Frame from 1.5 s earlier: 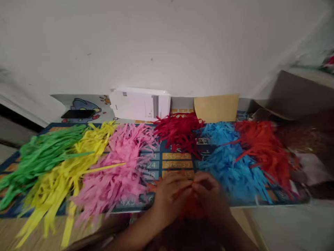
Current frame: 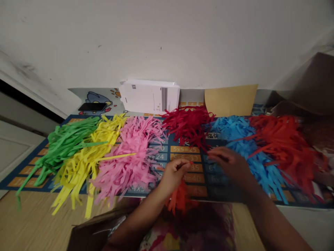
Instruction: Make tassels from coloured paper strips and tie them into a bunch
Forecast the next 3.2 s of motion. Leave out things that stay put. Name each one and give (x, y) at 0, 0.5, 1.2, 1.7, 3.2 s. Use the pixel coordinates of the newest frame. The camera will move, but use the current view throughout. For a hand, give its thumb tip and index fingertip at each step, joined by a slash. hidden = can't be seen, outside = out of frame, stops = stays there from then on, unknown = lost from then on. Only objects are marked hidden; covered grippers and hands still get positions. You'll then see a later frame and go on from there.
orange paper tassel: (180, 196) (184, 199) (187, 198) (185, 196) (182, 196)
left hand: (192, 162)/(191, 166) (194, 169)/(198, 170) (195, 174)/(202, 173) (197, 174)/(199, 177) (195, 169)/(196, 165)
right hand: (210, 153)/(206, 153) (200, 170)/(204, 169) (201, 172)/(204, 170) (200, 172)/(202, 173) (198, 167)/(197, 166)

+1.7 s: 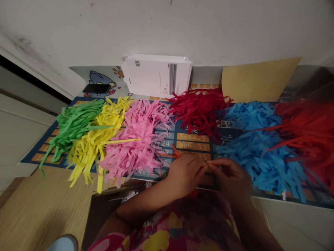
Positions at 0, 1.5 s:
left hand: (205, 166)/(207, 168) (204, 160)/(205, 155)
right hand: (209, 164)/(210, 164) (206, 158)/(205, 157)

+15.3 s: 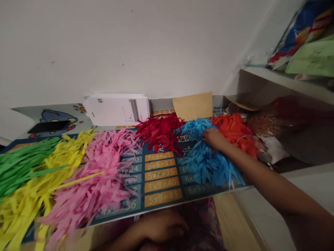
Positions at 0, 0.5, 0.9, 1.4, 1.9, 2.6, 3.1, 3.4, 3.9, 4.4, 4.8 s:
left hand: (181, 239)/(191, 241) (187, 201)/(193, 205) (200, 142)/(203, 141) (208, 136)/(206, 138) (204, 138)/(203, 135) (205, 135)/(206, 143) (202, 140)/(204, 142) (204, 142)/(206, 143) (203, 143)/(206, 143) (208, 136)/(207, 138) (202, 138)/(203, 139)
right hand: (204, 138)/(205, 139) (205, 136)/(208, 137) (209, 134)/(210, 136) (207, 137)/(208, 138) (214, 134)/(214, 137) (253, 130)/(256, 130) (264, 131)/(266, 128) (206, 136)/(211, 140) (210, 138)/(209, 141) (209, 139)/(211, 143) (224, 126)/(224, 130)

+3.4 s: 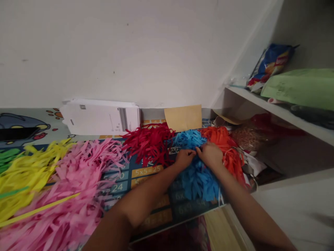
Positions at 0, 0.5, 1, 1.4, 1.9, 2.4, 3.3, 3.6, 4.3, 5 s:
blue fringed paper sheet: hidden hidden (200, 167) (203, 163) (203, 162) (205, 131) (160, 189) (166, 197) (155, 192) (161, 192)
left hand: (195, 153)/(197, 154) (194, 155)/(196, 154) (199, 148)/(198, 149) (193, 150)/(194, 150) (207, 131)/(208, 131) (198, 101)/(204, 97) (139, 210)/(146, 193) (156, 209)/(157, 196) (143, 192)/(143, 191) (157, 208)/(160, 199)
right hand: (197, 148)/(202, 151) (201, 149)/(200, 152) (200, 151)/(202, 155) (214, 139)/(214, 143) (209, 143)/(207, 140) (184, 152)/(193, 140) unknown

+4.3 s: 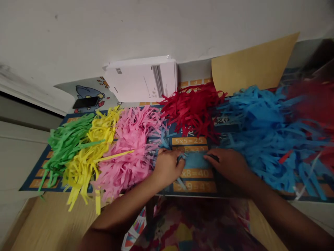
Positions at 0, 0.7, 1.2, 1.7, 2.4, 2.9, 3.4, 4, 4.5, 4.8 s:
blue fringed paper sheet: (195, 160) (202, 162) (197, 161) (197, 160) (205, 158) (199, 157) stops
left hand: (183, 159)/(183, 157) (199, 177)/(202, 169) (189, 156)/(186, 158) (189, 155)/(185, 156) (193, 166)/(191, 164) (186, 160)/(188, 161) (186, 153)/(183, 156) (195, 162)/(193, 157) (187, 161)/(187, 161) (186, 156)/(184, 159)
right hand: (205, 156)/(207, 156) (213, 175)/(207, 178) (205, 154)/(209, 158) (205, 153)/(209, 157) (221, 158)/(219, 158) (213, 159)/(210, 162) (210, 154)/(216, 159) (209, 157)/(210, 159) (216, 156)/(213, 157) (213, 154)/(215, 156)

